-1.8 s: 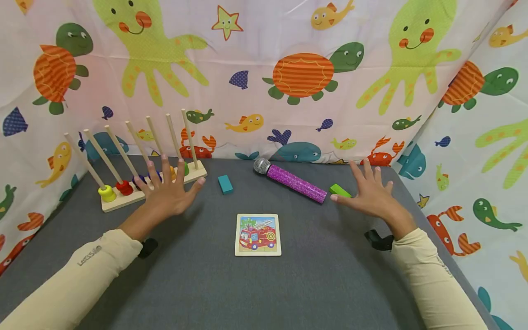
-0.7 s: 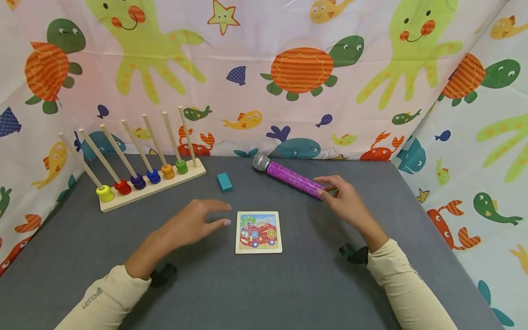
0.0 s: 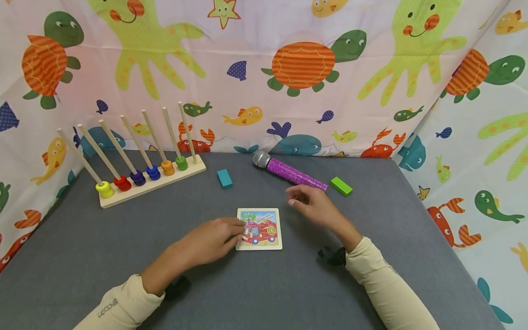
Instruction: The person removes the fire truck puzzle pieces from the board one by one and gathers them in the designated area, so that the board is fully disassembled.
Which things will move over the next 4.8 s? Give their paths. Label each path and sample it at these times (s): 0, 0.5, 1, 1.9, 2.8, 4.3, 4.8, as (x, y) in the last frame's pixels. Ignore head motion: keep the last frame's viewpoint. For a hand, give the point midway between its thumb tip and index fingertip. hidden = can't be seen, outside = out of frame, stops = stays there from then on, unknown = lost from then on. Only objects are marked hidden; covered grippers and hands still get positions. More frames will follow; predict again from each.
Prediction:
left hand: (247, 234) (257, 246) (256, 243) stops
right hand: (289, 197) (273, 205) (271, 206) (263, 208) (252, 209) stops

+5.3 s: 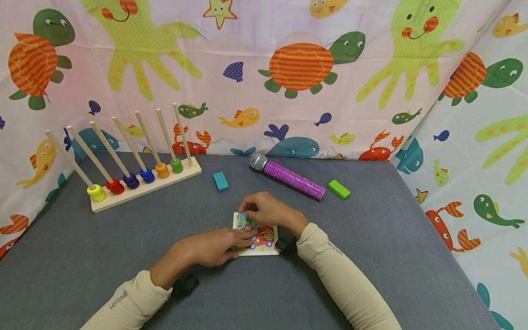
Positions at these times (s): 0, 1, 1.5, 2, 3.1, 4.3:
puzzle piece with sky and tree: (243, 219) (265, 209) (285, 210) (290, 213) stops
right hand: (246, 214) (267, 201) (286, 203) (291, 206) (276, 206) (252, 218)

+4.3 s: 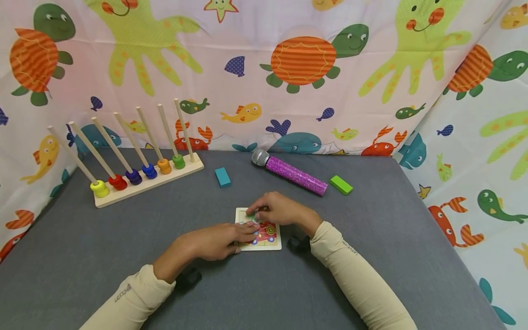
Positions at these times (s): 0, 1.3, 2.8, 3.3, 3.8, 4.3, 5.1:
puzzle piece with treetop and ladder: (256, 216) (255, 215) (300, 205) (308, 211) stops
right hand: (254, 214) (254, 216) (300, 200) (311, 204) (296, 203) (275, 210) (266, 216)

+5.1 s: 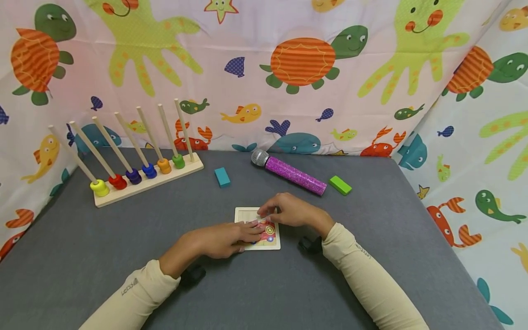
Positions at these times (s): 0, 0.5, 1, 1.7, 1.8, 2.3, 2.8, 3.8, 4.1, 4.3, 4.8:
puzzle piece with sky and ladder base: (269, 219) (269, 217) (270, 213) (271, 208) (276, 208) (310, 207) (323, 211) stops
right hand: (265, 216) (263, 216) (268, 208) (271, 205) (277, 203) (310, 202) (323, 206) (277, 213) (257, 219) (252, 221) (250, 221)

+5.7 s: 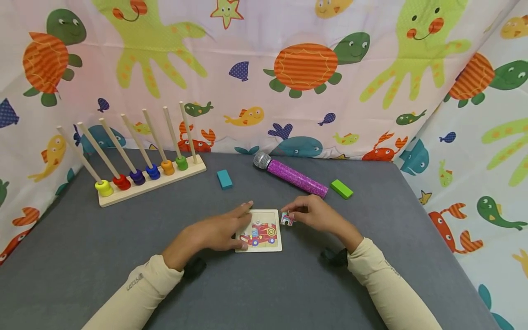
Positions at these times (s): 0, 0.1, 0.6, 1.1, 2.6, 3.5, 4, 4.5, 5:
puzzle piece with truck side window: (258, 230) (258, 230) (258, 230) (258, 230) (258, 230) (258, 228) (272, 214) (288, 212) (302, 216)
right hand: (287, 213) (290, 214) (293, 219) (283, 216) (261, 217) (259, 224) (273, 207) (289, 205) (304, 209)

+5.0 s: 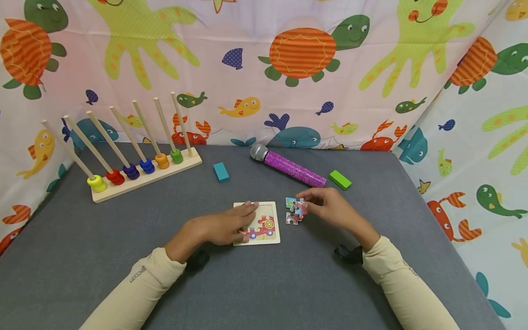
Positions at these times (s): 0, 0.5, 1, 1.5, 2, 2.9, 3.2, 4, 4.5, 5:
puzzle piece with truck side window: (300, 209) (308, 219) (310, 221) (309, 221) (309, 225) (309, 225) hidden hidden hidden hidden
right hand: (302, 202) (308, 211) (310, 214) (310, 214) (309, 209) (280, 211) (272, 213) (267, 216) stops

